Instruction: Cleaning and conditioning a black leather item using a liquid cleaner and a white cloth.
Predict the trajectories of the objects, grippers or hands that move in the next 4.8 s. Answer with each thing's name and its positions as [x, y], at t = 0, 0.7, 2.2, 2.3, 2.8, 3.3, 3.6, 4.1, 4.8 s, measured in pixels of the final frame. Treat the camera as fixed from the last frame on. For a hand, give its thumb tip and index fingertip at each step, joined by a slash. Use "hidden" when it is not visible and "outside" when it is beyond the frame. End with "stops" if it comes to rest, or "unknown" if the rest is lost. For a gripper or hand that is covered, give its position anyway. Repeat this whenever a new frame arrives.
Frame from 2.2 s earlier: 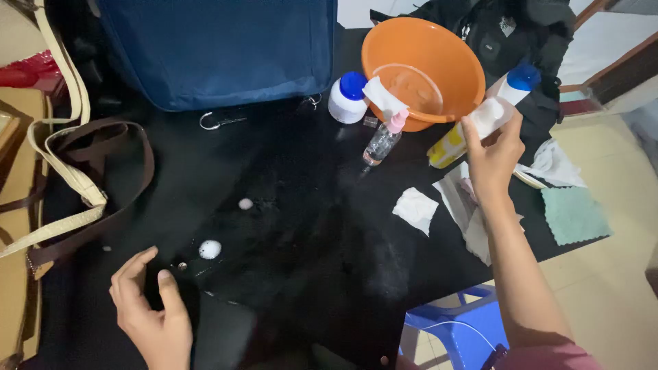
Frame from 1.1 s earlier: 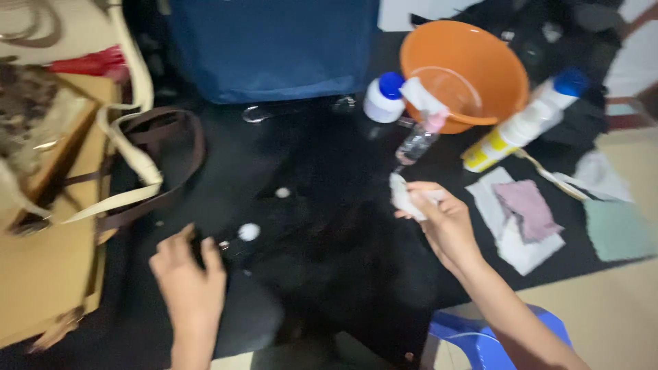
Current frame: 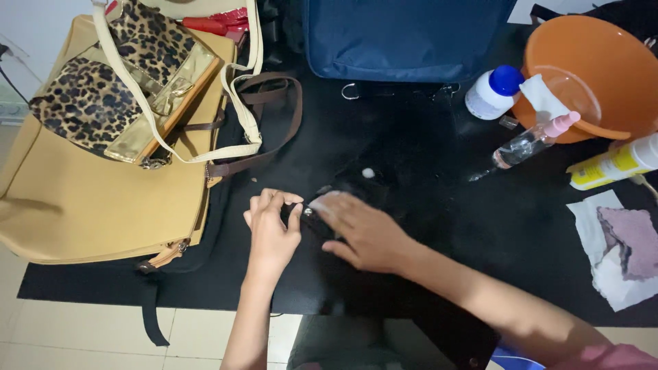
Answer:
small white cloth: [325, 202] [316, 202] [325, 192] [317, 207] [360, 192] [363, 198] [373, 157] [380, 154] [357, 173]
left hand: [299, 208]/[300, 205] [295, 208]/[298, 198] [283, 199]/[289, 198] [287, 200]/[292, 203] [319, 208]/[304, 209] [334, 249]/[308, 208] stops
right hand: [322, 248]/[316, 209] [317, 246]/[308, 211] [331, 232]/[316, 204] [329, 249]/[310, 221] [369, 227]/[349, 201] [377, 234]/[352, 208] [372, 196]/[361, 161] [374, 190]/[363, 157] [362, 197]/[343, 183]

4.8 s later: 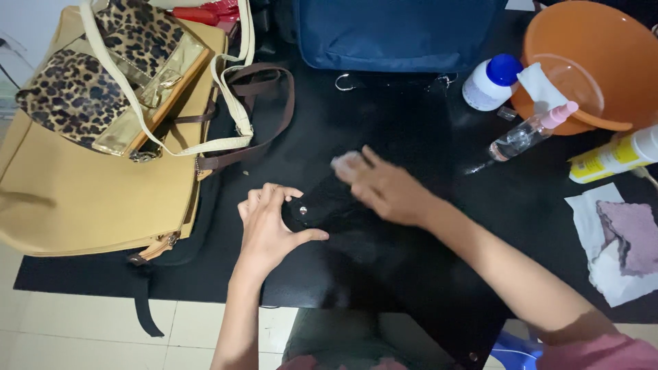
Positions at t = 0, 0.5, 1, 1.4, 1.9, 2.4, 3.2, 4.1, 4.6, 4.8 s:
small white cloth: [347, 164] [345, 160] [318, 179] [317, 201] [358, 185] [376, 155] [382, 132] [410, 145] [412, 129] [375, 127]
left hand: [323, 239]/[300, 201] [322, 240]/[294, 195] [322, 241]/[290, 190] [328, 242]/[270, 164] [328, 243]/[276, 166] [328, 242]/[279, 168] [328, 241]/[287, 172] stops
right hand: [352, 189]/[333, 175] [354, 187]/[341, 180] [326, 209]/[309, 192] [338, 222]/[319, 214] [382, 213]/[360, 198] [384, 188]/[372, 163] [382, 162]/[370, 140] [424, 170]/[408, 147] [424, 154]/[410, 130] [380, 156]/[365, 135]

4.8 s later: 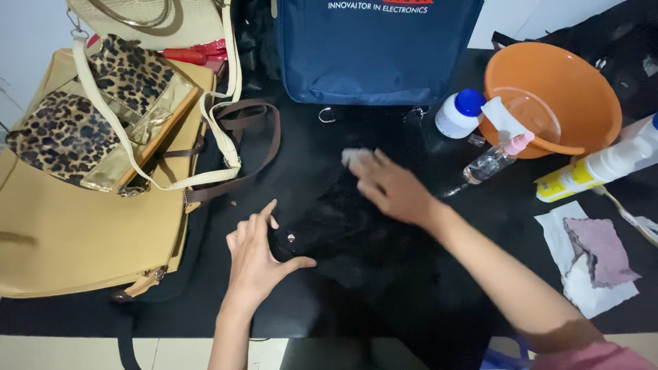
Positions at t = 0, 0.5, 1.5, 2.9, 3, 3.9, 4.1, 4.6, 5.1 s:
small white cloth: [356, 158] [376, 145] [386, 157] [396, 151] [407, 125] [410, 171] [392, 164] [379, 174] [387, 160]
right hand: [361, 185]/[346, 165] [375, 170]/[368, 153] [379, 179]/[374, 162] [403, 176]/[391, 150] [401, 151]/[398, 132] [431, 188]/[404, 176] [399, 188]/[383, 165] [385, 205]/[370, 184] [396, 186]/[377, 164]

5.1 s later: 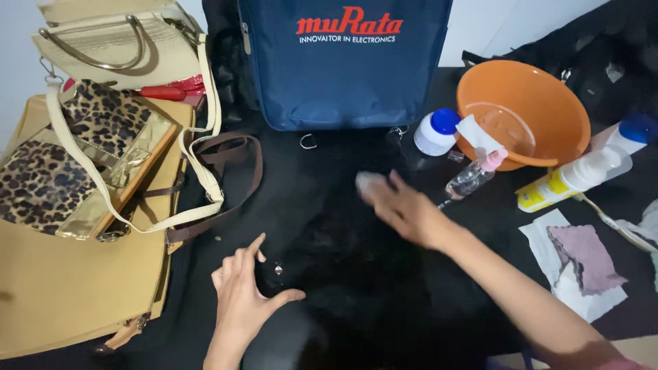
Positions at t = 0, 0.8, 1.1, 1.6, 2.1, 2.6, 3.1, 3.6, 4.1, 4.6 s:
small white cloth: [370, 184] [382, 189] [344, 217] [324, 227] [315, 227] [282, 266] [301, 260] [344, 238] [378, 216] [366, 216]
right hand: [380, 209]/[361, 188] [404, 207]/[377, 193] [358, 247]/[336, 229] [341, 257]/[317, 237] [327, 258]/[307, 237] [298, 293]/[278, 287] [329, 278]/[308, 270] [371, 259]/[349, 248] [403, 234]/[381, 222] [393, 236]/[372, 224]

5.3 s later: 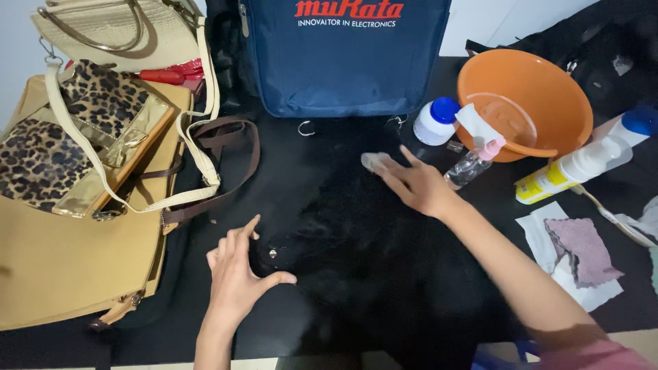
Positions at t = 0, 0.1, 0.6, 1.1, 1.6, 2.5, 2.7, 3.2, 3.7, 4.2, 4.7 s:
small white cloth: [375, 161] [359, 163] [371, 160] [376, 165] [355, 203] [352, 211] [331, 189] [269, 249] [279, 253] [387, 183] [347, 222]
right hand: [387, 177]/[375, 164] [366, 186]/[352, 167] [382, 180]/[369, 167] [389, 186]/[378, 168] [385, 211]/[363, 214] [380, 227]/[356, 221] [344, 213]/[328, 201] [282, 274]/[275, 276] [300, 269]/[285, 270] [408, 198]/[390, 195] [372, 231]/[364, 233]

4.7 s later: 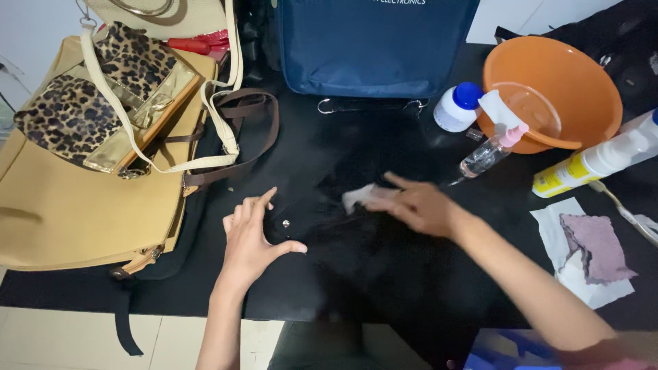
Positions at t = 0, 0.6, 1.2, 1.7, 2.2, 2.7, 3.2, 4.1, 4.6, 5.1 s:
small white cloth: [361, 197] [366, 196] [367, 190] [360, 188] [366, 186] [358, 192] [363, 147] [367, 154] [313, 194] [279, 219]
right hand: [386, 208]/[377, 210] [389, 209]/[376, 208] [394, 200]/[375, 196] [382, 204]/[361, 200] [392, 198]/[371, 196] [378, 209]/[372, 205] [377, 163]/[365, 151] [380, 162]/[369, 159] [330, 208]/[326, 210] [288, 244]/[295, 249]

